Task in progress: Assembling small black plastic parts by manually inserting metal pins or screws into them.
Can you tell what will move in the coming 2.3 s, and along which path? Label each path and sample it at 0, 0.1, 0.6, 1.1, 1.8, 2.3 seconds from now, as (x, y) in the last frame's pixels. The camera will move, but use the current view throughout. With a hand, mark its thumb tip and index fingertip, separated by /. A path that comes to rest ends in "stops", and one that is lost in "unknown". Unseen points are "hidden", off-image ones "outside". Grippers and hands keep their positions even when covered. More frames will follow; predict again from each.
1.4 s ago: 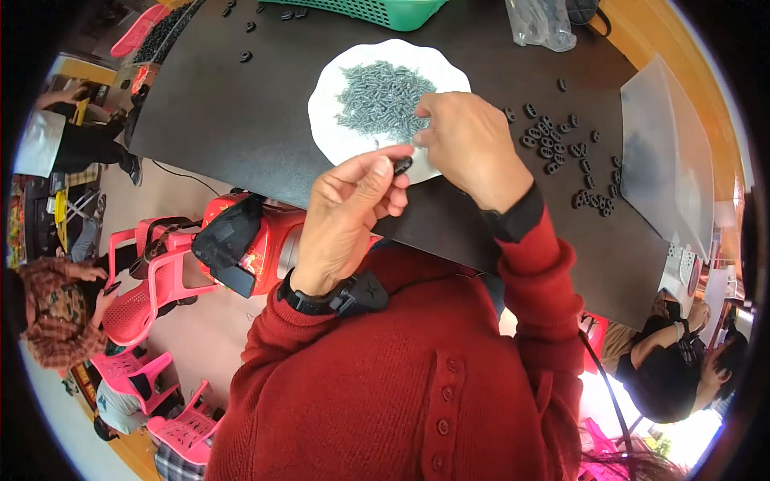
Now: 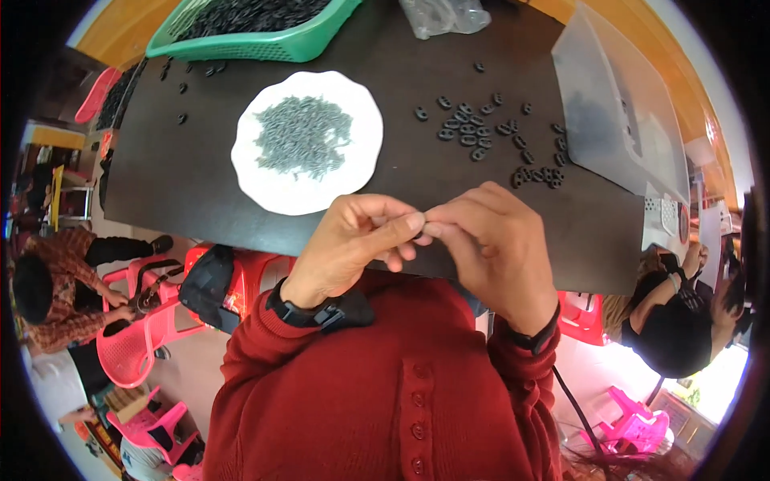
small gray metal pin: (425, 225) (443, 225) (477, 216) (462, 202) (444, 200) (414, 198)
left hand: (413, 228)/(422, 239) (431, 234)/(436, 242) (468, 219)/(468, 233) (448, 215)/(456, 214) (430, 224)/(433, 205) (400, 226)/(401, 211)
right hand: (442, 235)/(438, 229) (460, 237)/(458, 230) (554, 223)/(560, 210) (528, 202)/(529, 187) (449, 218)/(444, 213) (421, 219)/(416, 210)

